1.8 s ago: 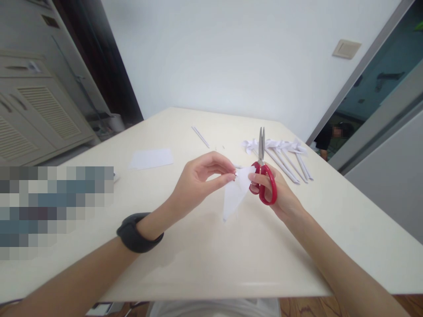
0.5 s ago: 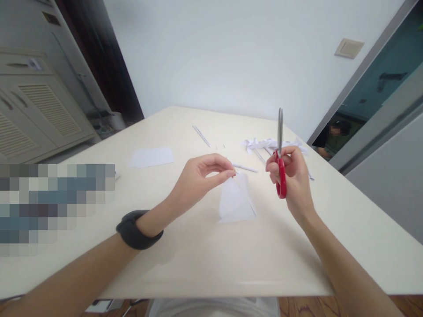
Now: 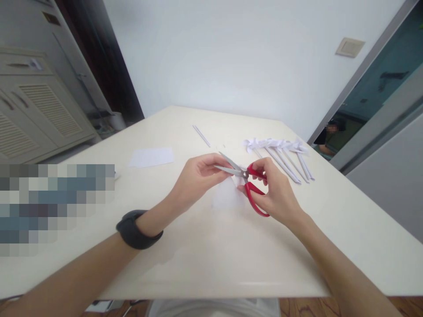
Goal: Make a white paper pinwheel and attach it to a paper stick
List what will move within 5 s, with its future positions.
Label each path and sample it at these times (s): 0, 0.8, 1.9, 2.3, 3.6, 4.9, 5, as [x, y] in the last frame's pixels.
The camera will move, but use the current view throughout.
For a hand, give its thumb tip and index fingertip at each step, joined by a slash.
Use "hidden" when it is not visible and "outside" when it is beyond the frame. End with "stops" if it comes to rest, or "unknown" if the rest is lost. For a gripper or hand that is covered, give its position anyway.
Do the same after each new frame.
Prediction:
white paper square with diagonal slits: [229, 193] [229, 205] [224, 202] [222, 204] stops
right hand: [245, 188]/[253, 175] [252, 184]/[257, 174] [257, 184]/[260, 176] [255, 187]/[261, 176] [249, 189]/[259, 173] [253, 192]/[256, 175] [253, 192]/[256, 175]

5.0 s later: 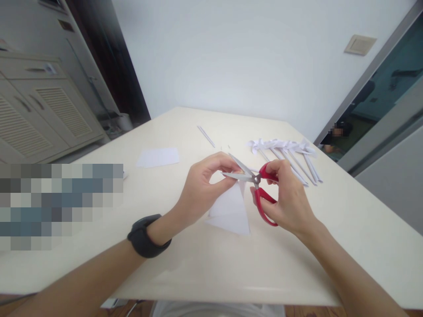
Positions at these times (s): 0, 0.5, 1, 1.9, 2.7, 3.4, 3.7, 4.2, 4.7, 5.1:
red-handled scissors: [258, 181] [268, 175] [262, 178] [281, 167] [288, 162] [278, 166] [281, 164] [279, 165] [279, 166] [273, 176]
white paper square with diagonal slits: [230, 210] [245, 209] [251, 211] [252, 195] [250, 196] [244, 191] [240, 192] [243, 190] [243, 191] [243, 201]
left hand: [239, 173]/[240, 178] [243, 173]/[242, 177] [244, 175]/[243, 179] [248, 180]/[244, 170] [245, 180]/[241, 176] [241, 174]/[237, 171] [238, 178]/[238, 173] [241, 177]/[240, 172] [237, 176]/[238, 170] [245, 184]/[252, 181]
right hand: [260, 194]/[265, 177] [261, 185]/[274, 173] [258, 182]/[265, 194] [266, 178]/[271, 172] [273, 167]/[277, 170] [268, 172]/[272, 173] [269, 172]/[275, 170] [266, 173]/[272, 173] [264, 177]/[271, 172] [260, 192]/[267, 178]

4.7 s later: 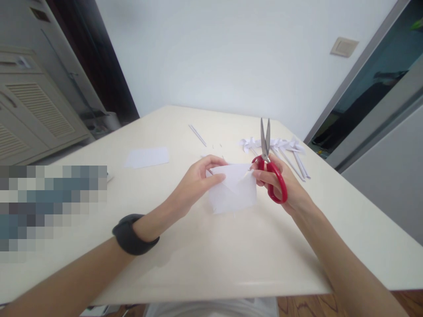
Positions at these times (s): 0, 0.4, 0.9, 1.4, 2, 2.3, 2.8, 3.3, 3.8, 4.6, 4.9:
red-handled scissors: [267, 162] [261, 171] [257, 179] [260, 179] [259, 180] [258, 180] [257, 183] [258, 175] [252, 179] [259, 177] [259, 176]
white paper square with diagonal slits: [233, 188] [232, 197] [223, 209] [228, 209] [223, 211] [221, 212] [221, 215] [218, 206] [222, 208] [222, 214] [222, 212]
left hand: [226, 174]/[228, 167] [234, 181]/[241, 178] [244, 194]/[248, 190] [243, 198]/[253, 193] [241, 197]/[251, 196] [242, 199]/[247, 197] [243, 199]/[248, 200] [237, 182]/[239, 184] [237, 181]/[241, 179] [239, 183]/[241, 183] [243, 185]/[242, 180]
right hand: [253, 174]/[259, 168] [249, 188]/[255, 174] [246, 197]/[251, 181] [246, 196]/[248, 180] [246, 197]/[247, 180] [245, 199]/[248, 181] [245, 202]/[250, 185] [245, 189]/[257, 172] [238, 188]/[254, 173] [241, 185]/[261, 173] [240, 185]/[261, 172]

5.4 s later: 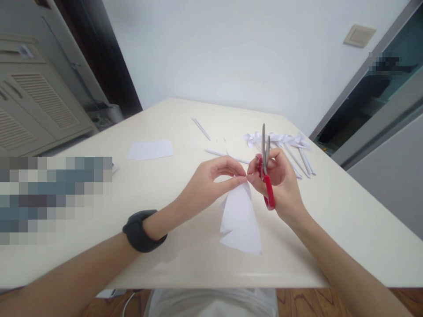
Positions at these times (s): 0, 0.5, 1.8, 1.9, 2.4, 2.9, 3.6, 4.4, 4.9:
red-handled scissors: [266, 171] [262, 173] [255, 169] [255, 169] [255, 170] [261, 164] [245, 177] [243, 184] [248, 190]
white paper square with diagonal slits: [240, 217] [231, 205] [229, 191] [229, 193] [226, 192] [227, 192] [221, 199] stops
left hand: [246, 177]/[244, 178] [243, 176]/[246, 176] [229, 167]/[234, 166] [229, 166]/[234, 166] [230, 167]/[235, 167] [234, 165]/[236, 168] [234, 167]/[231, 170] [231, 171]/[228, 175] [227, 168]/[226, 171]
right hand: [245, 180]/[265, 165] [244, 183]/[266, 167] [261, 177]/[262, 166] [261, 176]/[263, 166] [262, 176]/[263, 166] [259, 171]/[268, 163] [251, 182]/[251, 176] [243, 181]/[239, 179] [233, 187]/[233, 173]

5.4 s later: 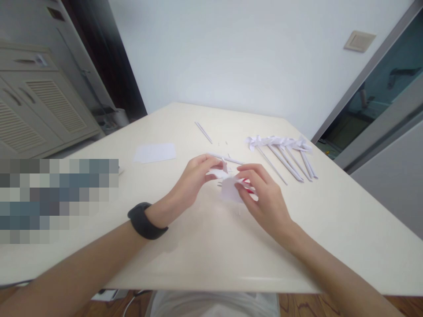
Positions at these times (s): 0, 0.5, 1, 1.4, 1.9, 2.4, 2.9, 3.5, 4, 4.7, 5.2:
white paper square with diagonal slits: [229, 185] [247, 171] [247, 170] [248, 171] [248, 171] [241, 178] [234, 194] [233, 194] [241, 208] stops
left hand: [221, 161]/[224, 166] [224, 163]/[228, 163] [228, 166]/[229, 166] [230, 163]/[231, 167] [224, 158]/[229, 166] [230, 159]/[235, 158] [230, 170]/[233, 166] [230, 171]/[231, 168] [238, 185]/[240, 182] [241, 183]/[239, 184] [239, 176]/[239, 185]
right hand: [244, 186]/[235, 177] [256, 169]/[251, 170] [256, 168]/[251, 170] [255, 169]/[251, 172] [256, 169]/[251, 171] [249, 175]/[246, 178] [241, 190]/[240, 194] [241, 189]/[239, 191] [240, 194]/[240, 194] stops

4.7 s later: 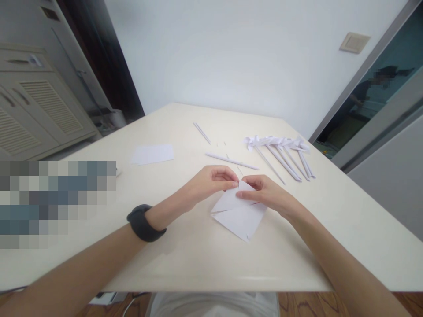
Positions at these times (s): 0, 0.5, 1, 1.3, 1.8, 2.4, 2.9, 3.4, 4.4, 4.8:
white paper square with diagonal slits: [241, 210] [240, 208] [239, 208] [235, 187] [240, 178] [240, 196] [238, 207] [237, 207] [232, 210] [243, 212]
left hand: [240, 183]/[238, 184] [238, 177]/[237, 185] [239, 190]/[239, 184] [232, 174]/[231, 168] [229, 167]/[228, 160] [232, 177]/[238, 167] [234, 182]/[237, 182] [238, 180]/[238, 183] [239, 180]/[239, 188] [240, 185]/[242, 188]
right hand: [239, 195]/[241, 196] [239, 194]/[240, 196] [240, 193]/[240, 193] [247, 182]/[246, 172] [248, 180]/[238, 170] [242, 193]/[239, 180] [239, 204]/[236, 192] [239, 205]/[236, 191] [239, 188]/[241, 190] [239, 187]/[240, 190]

